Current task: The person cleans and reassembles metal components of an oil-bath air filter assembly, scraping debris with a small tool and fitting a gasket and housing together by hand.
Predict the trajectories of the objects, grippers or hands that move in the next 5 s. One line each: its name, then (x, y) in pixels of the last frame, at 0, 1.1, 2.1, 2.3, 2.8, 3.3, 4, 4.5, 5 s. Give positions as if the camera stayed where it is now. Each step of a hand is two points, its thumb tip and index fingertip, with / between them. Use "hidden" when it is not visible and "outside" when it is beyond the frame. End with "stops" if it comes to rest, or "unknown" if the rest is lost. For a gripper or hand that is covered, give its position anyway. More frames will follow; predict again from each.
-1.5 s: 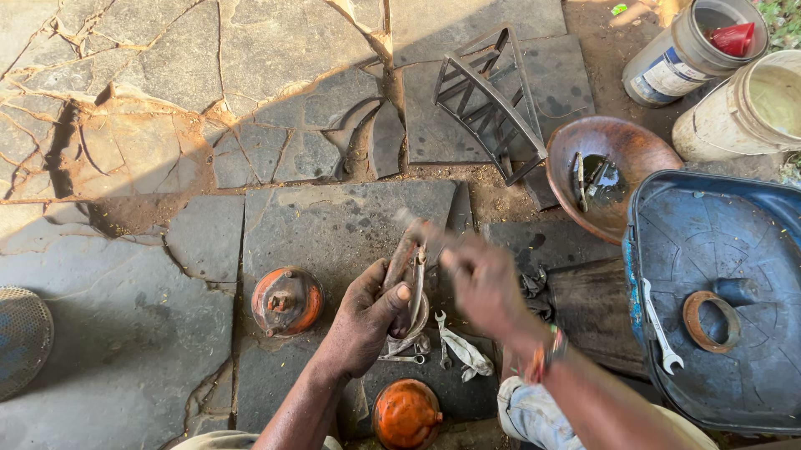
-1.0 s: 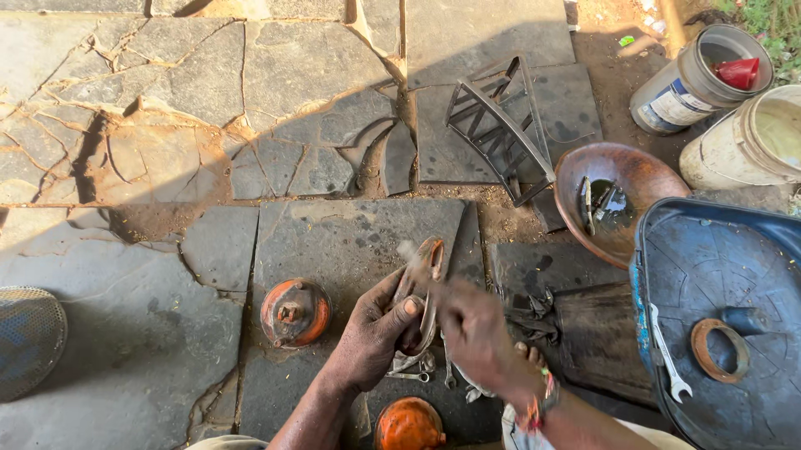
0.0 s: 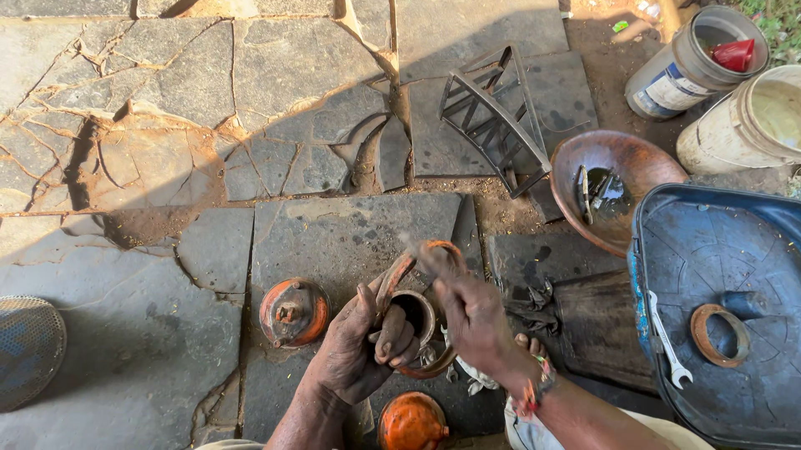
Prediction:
orange hinged metal clamp ring: (398, 275) (402, 279) (382, 261) (395, 275) (405, 283) (406, 278) (398, 272) (407, 276) (411, 276)
thin flat metal scraper blade: (417, 250) (424, 266) (388, 281) (417, 247) (406, 274) (419, 249) (414, 266) (425, 283) (409, 297)
left hand: (354, 288)/(414, 268) (417, 306)/(421, 304) (407, 313)/(404, 299) (408, 302)/(401, 302) (414, 306)/(422, 286) (419, 317)/(426, 287) (430, 325)/(429, 311) (430, 322)/(433, 304) (421, 317)/(427, 306)
right hand: (438, 283)/(424, 250) (447, 301)/(412, 267) (424, 300)/(405, 270) (438, 278)/(428, 246) (430, 295)/(412, 273) (448, 289)/(430, 264) (448, 292)/(425, 273) (443, 300)/(422, 282) (437, 305)/(434, 303)

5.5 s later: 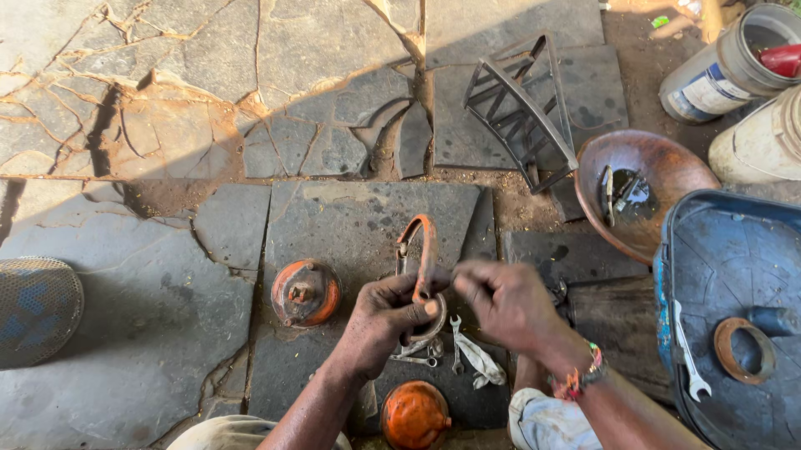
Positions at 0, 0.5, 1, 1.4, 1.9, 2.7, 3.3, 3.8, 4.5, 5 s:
orange hinged metal clamp ring: (424, 260) (424, 259) (442, 274) (415, 255) (414, 246) (461, 282) (439, 262) (435, 262) (421, 259) (422, 256)
thin flat metal scraper blade: (442, 275) (448, 273) (418, 291) (442, 255) (432, 279) (476, 223) (432, 265) (440, 253) (442, 238) (406, 269)
left hand: (436, 308)/(445, 286) (420, 309)/(442, 286) (445, 318)/(435, 313) (435, 310)/(423, 307) (440, 313)/(432, 305) (460, 307)/(448, 313) (434, 301)/(429, 302) (431, 302)/(427, 296) (394, 263)/(417, 287) (392, 269)/(410, 296)
right hand: (456, 290)/(453, 284) (464, 265)/(463, 261) (452, 294)/(451, 304) (466, 269)/(476, 288) (462, 283)/(468, 287) (487, 246)/(478, 262) (453, 277)/(463, 297) (458, 263)/(470, 285) (450, 266)/(442, 256) (431, 275)/(435, 290)

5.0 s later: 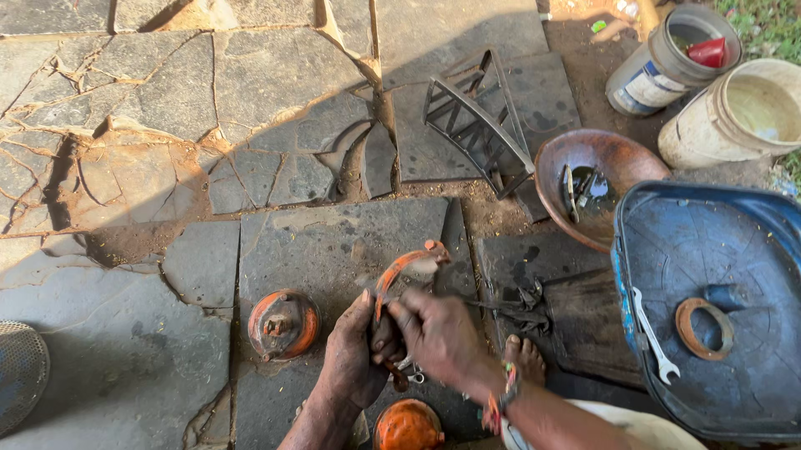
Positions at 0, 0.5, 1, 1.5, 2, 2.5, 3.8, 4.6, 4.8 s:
orange hinged metal clamp ring: (390, 278) (400, 284) (403, 288) (389, 274) (416, 289) (412, 293) (397, 294) (368, 285) (368, 292)
thin flat metal scraper blade: (377, 292) (400, 274) (422, 256) (479, 224) (459, 219) (433, 230) (422, 281) hidden hidden
left hand: (362, 294)/(382, 320) (375, 299)/(394, 319) (385, 303)/(399, 285) (365, 294)/(377, 317) (396, 315)/(420, 308) (394, 299)/(404, 313) (385, 306)/(406, 287) (413, 324)/(413, 315) (416, 330)/(417, 323)
right hand: (401, 295)/(408, 309) (421, 285)/(421, 299) (432, 285)/(437, 304) (485, 237)/(486, 239) (463, 240)/(458, 252) (441, 252)/(440, 268) (439, 282)/(445, 281) (429, 291)/(448, 309) (428, 287)/(446, 311)

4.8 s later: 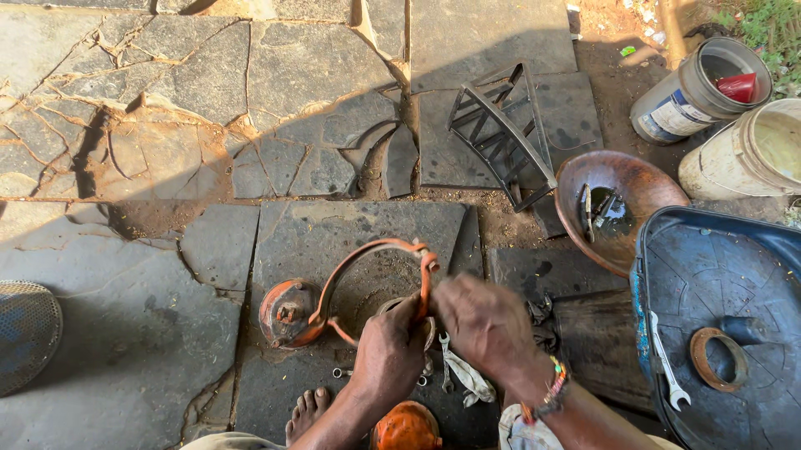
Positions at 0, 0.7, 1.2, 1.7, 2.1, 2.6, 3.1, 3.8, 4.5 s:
orange hinged metal clamp ring: (382, 281) (413, 279) (390, 275) (376, 321) (385, 333) (399, 329) (402, 327) (395, 337) (394, 344)
thin flat metal scraper blade: hidden (445, 268) (439, 314) (405, 308) (381, 372) hidden hidden (364, 419) hidden
left hand: (426, 323)/(427, 316) (433, 323)/(439, 302) (351, 266)/(396, 260) (325, 247)/(365, 266) (336, 243)/(364, 265) (357, 250)/(382, 275) (356, 249)/(368, 270) (349, 248)/(365, 272) (359, 252)/(380, 291)
right hand: (443, 282)/(458, 307) (456, 290)/(461, 301) (413, 336)/(417, 321) (430, 341)/(424, 331) (383, 378)/(385, 370) (394, 376)/(399, 375) (393, 393)/(397, 397) (382, 409)/(389, 409) (397, 382)/(410, 394)

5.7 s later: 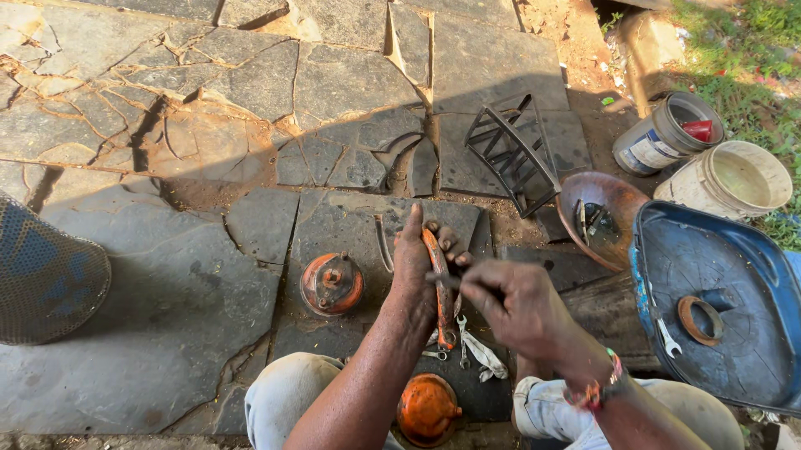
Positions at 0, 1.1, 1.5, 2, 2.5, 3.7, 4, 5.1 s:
thin flat metal scraper blade: (443, 279) (466, 281) (446, 319) (437, 323) hidden (464, 299) (465, 287) hidden
left hand: (410, 206)/(432, 229) (414, 206)/(434, 234) (412, 206)/(434, 236) (395, 201)/(424, 230) (396, 201)/(426, 225) (471, 219)/(471, 247) (447, 220)/(448, 244) (432, 213)/(472, 228)
right hand: (462, 293)/(463, 290) (481, 301)/(487, 297) (463, 322)/(468, 321) (459, 325)/(459, 327) (454, 332)/(458, 342) (451, 319)/(446, 315) (462, 306)/(465, 296) (465, 317)/(456, 320)

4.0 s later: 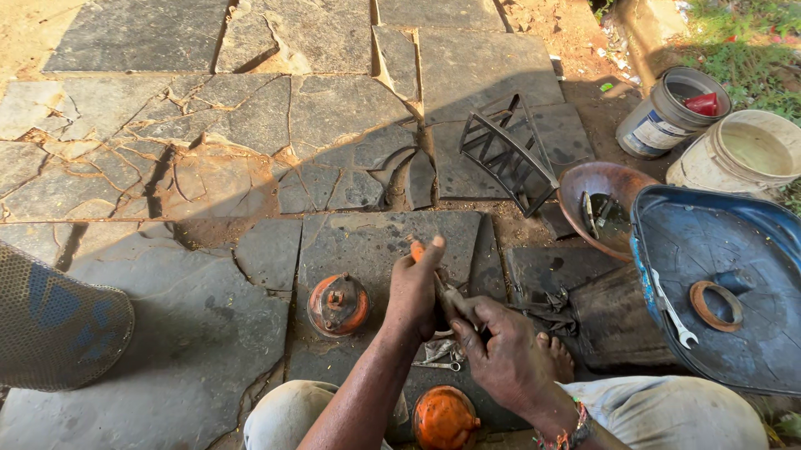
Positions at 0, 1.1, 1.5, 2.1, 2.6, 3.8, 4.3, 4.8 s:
orange hinged metal clamp ring: (436, 281) (422, 285) (415, 287) (411, 284) (446, 270) (493, 260) (461, 307) (465, 325)
thin flat metal scraper blade: (458, 302) hidden hidden (443, 323) (528, 232) (570, 252) (492, 272) (484, 306)
left hand: (435, 237)/(442, 260) (416, 233)/(457, 243) (407, 226)/(448, 234) (397, 225)/(441, 232) (440, 250)/(474, 270) (451, 262)/(459, 247) (444, 254)/(475, 270) (462, 254)/(488, 278)
right hand: (457, 322)/(459, 311) (460, 333)/(451, 337) (448, 364)/(464, 362) (460, 326)/(468, 339) (510, 263)/(515, 245) (537, 285)/(522, 282) (505, 289)/(487, 299) (491, 309)/(512, 316)

